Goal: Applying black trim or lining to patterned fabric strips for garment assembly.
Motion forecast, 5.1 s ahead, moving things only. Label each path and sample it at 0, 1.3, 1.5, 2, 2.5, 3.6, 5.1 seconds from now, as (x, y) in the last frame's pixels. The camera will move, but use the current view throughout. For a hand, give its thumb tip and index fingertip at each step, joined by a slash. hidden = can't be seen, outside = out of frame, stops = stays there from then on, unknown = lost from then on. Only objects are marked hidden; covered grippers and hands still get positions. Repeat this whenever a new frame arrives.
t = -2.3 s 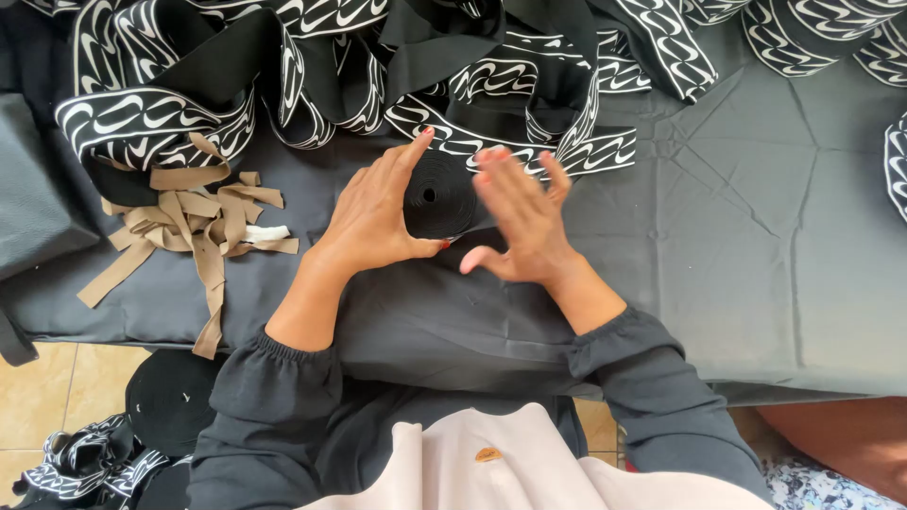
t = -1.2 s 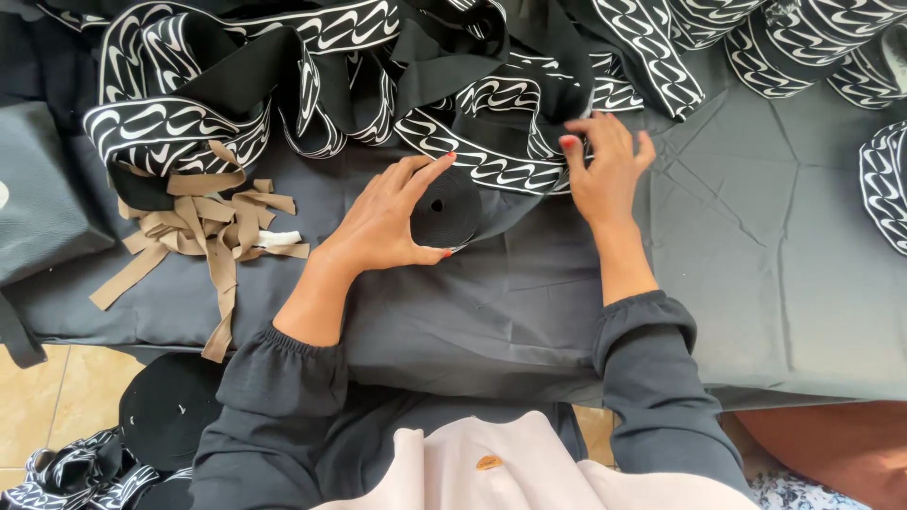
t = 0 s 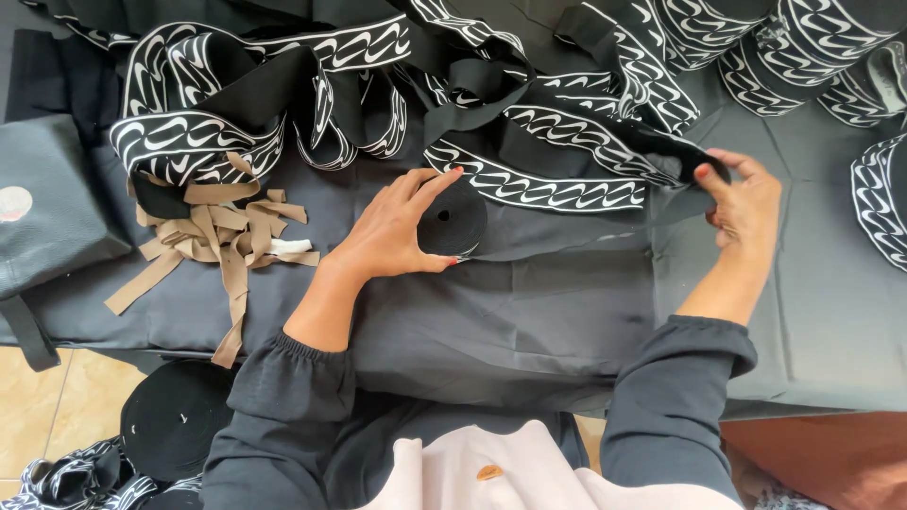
roll of black elastic band with white pattern: (448, 218) (445, 216) (445, 217) (444, 215) (444, 215) (441, 219) (457, 235)
left hand: (445, 264)/(459, 171) (443, 262)/(457, 166) (444, 263)/(457, 162) (447, 263)/(457, 166) (448, 262)/(455, 161) (450, 265)/(450, 159) (448, 289)/(474, 188)
right hand: (699, 165)/(712, 154) (484, 272)/(494, 248) (502, 246)/(502, 240) (488, 209)/(490, 207) (467, 250)/(451, 217) (449, 282)/(443, 208) (494, 200)/(471, 183)

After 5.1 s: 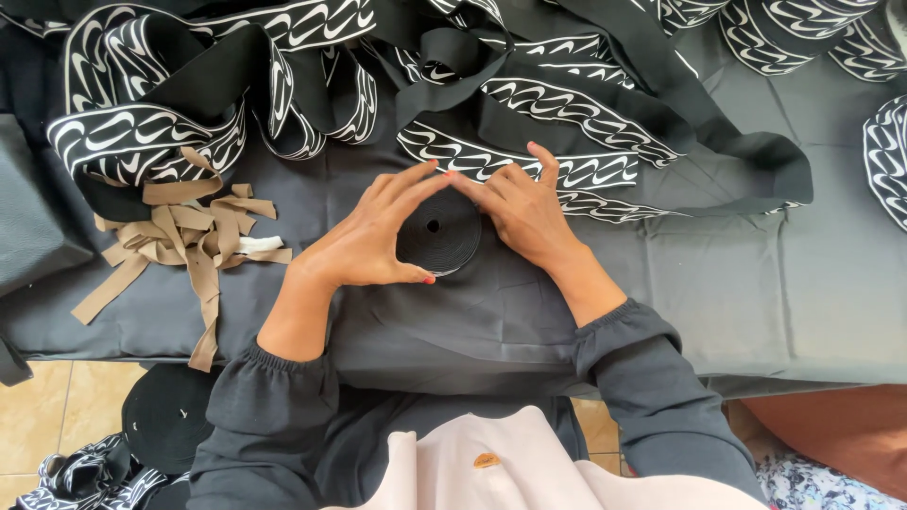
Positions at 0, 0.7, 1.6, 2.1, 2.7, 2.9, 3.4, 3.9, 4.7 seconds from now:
roll of black elastic band with white pattern: (435, 228) (425, 196) (424, 205) stops
left hand: (428, 285)/(450, 177) (418, 265)/(410, 137) (426, 268)/(417, 143) (435, 264)/(429, 154) (498, 266)/(452, 166) (495, 251)/(437, 160) (422, 270)/(457, 172) (469, 243)/(478, 163) (439, 261)/(466, 159)
right hand: (474, 188)/(448, 172) (451, 222)/(461, 192) (445, 238)/(463, 209) (461, 220)/(460, 200) (463, 216)/(462, 201) (462, 217)/(462, 200) (464, 216)/(460, 192) (464, 212)/(467, 202) (453, 218)/(448, 199)

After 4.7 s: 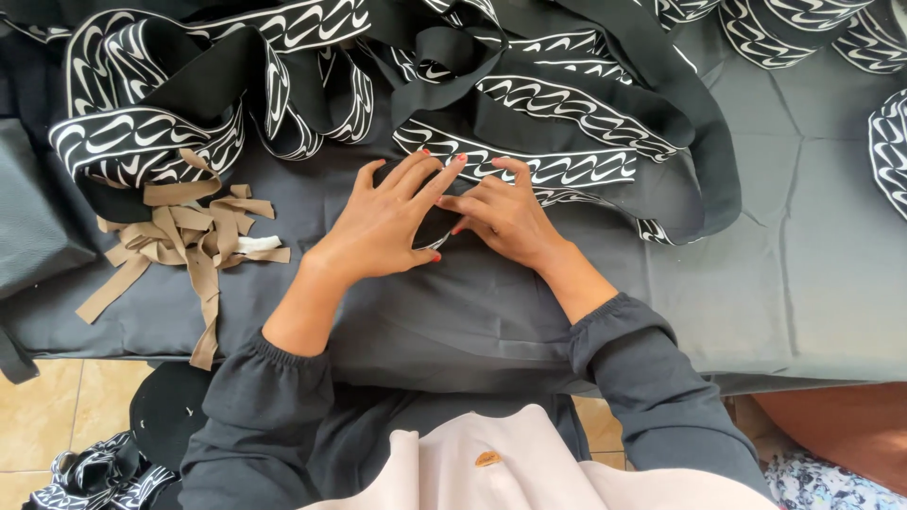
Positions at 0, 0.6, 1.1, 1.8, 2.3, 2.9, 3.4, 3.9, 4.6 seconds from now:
left hand: (434, 260)/(459, 159) (428, 255)/(466, 163) (441, 248)/(460, 151) (445, 245)/(427, 143) (413, 269)/(447, 161) (466, 234)/(428, 159) (421, 269)/(457, 165) (439, 246)/(443, 165) (439, 244)/(434, 142)
right hand: (447, 217)/(442, 198) (458, 208)/(468, 193) (458, 214)/(455, 187) (453, 217)/(446, 195) (448, 227)/(443, 188) (452, 220)/(442, 188) (447, 224)/(446, 197) (463, 197)/(461, 168) (439, 247)/(433, 182)

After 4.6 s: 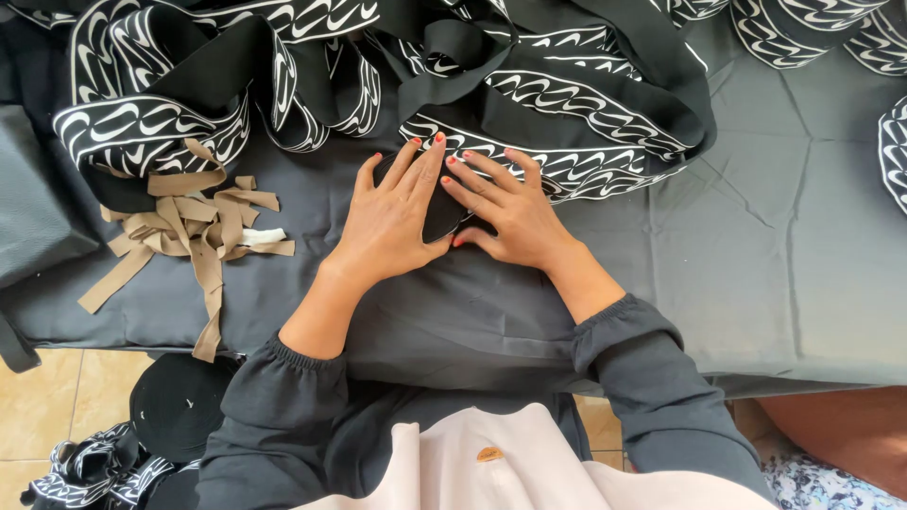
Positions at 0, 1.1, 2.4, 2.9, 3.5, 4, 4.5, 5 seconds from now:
left hand: (445, 241)/(441, 137) (440, 263)/(455, 161) (407, 266)/(425, 152) (397, 255)/(405, 137) (386, 250)/(397, 158) (413, 283)/(415, 144) (420, 254)/(423, 143) (488, 276)/(449, 163)
right hand: (445, 244)/(440, 178) (464, 193)/(461, 188) (466, 189)/(454, 176) (464, 196)/(462, 172) (458, 215)/(463, 189) (446, 234)/(452, 189) (460, 215)/(470, 200) (465, 212)/(474, 201)

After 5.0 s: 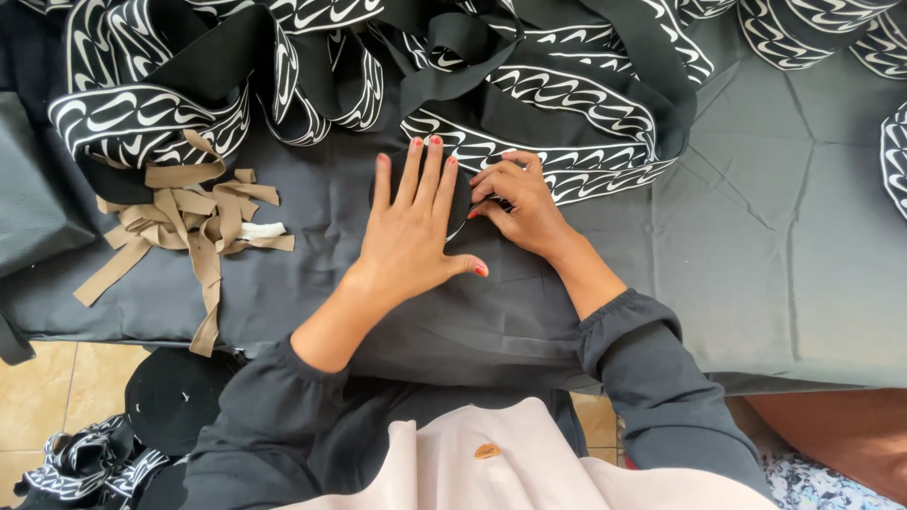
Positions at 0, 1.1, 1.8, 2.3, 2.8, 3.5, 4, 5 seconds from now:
left hand: (488, 273)/(451, 159) (422, 264)/(470, 162) (479, 252)/(429, 151) (438, 253)/(452, 169) (457, 239)/(442, 156) (429, 270)/(461, 159) (443, 258)/(459, 156) (450, 240)/(445, 136)
right hand: (466, 209)/(475, 198) (466, 193)/(475, 181) (465, 198)/(452, 182) (456, 204)/(451, 187) (455, 208)/(450, 181) (454, 222)/(457, 177) (461, 204)/(462, 171) (458, 239)/(463, 162)

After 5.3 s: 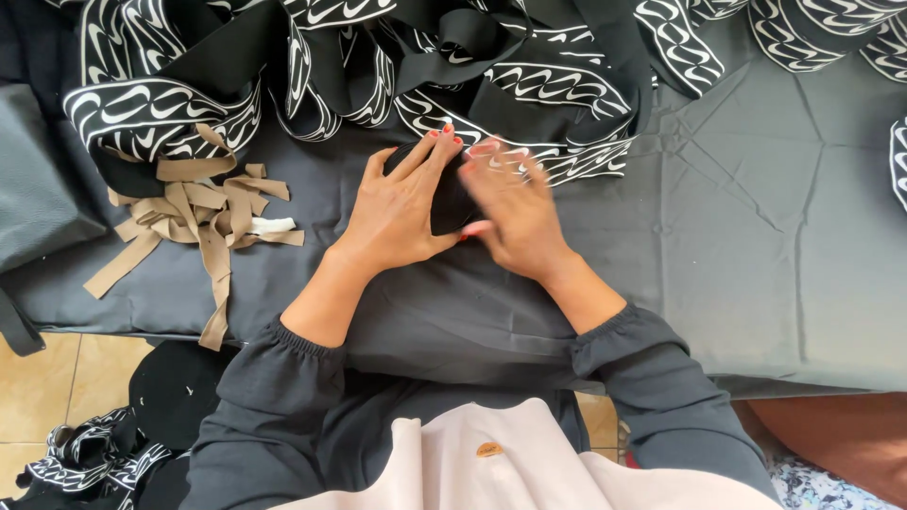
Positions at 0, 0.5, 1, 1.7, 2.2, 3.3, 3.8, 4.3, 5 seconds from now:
left hand: (460, 236)/(455, 131) (454, 238)/(466, 144) (452, 242)/(476, 157) (446, 253)/(481, 168) (451, 272)/(484, 163) (433, 252)/(426, 116) (427, 248)/(410, 115) (421, 253)/(425, 119) (490, 246)/(438, 142)
right hand: (461, 233)/(463, 165) (479, 196)/(500, 187) (487, 175)/(494, 181) (496, 175)/(494, 185) (482, 179)/(469, 183) (468, 210)/(473, 171) (468, 210)/(461, 183) (468, 222)/(466, 190) (483, 218)/(467, 183)

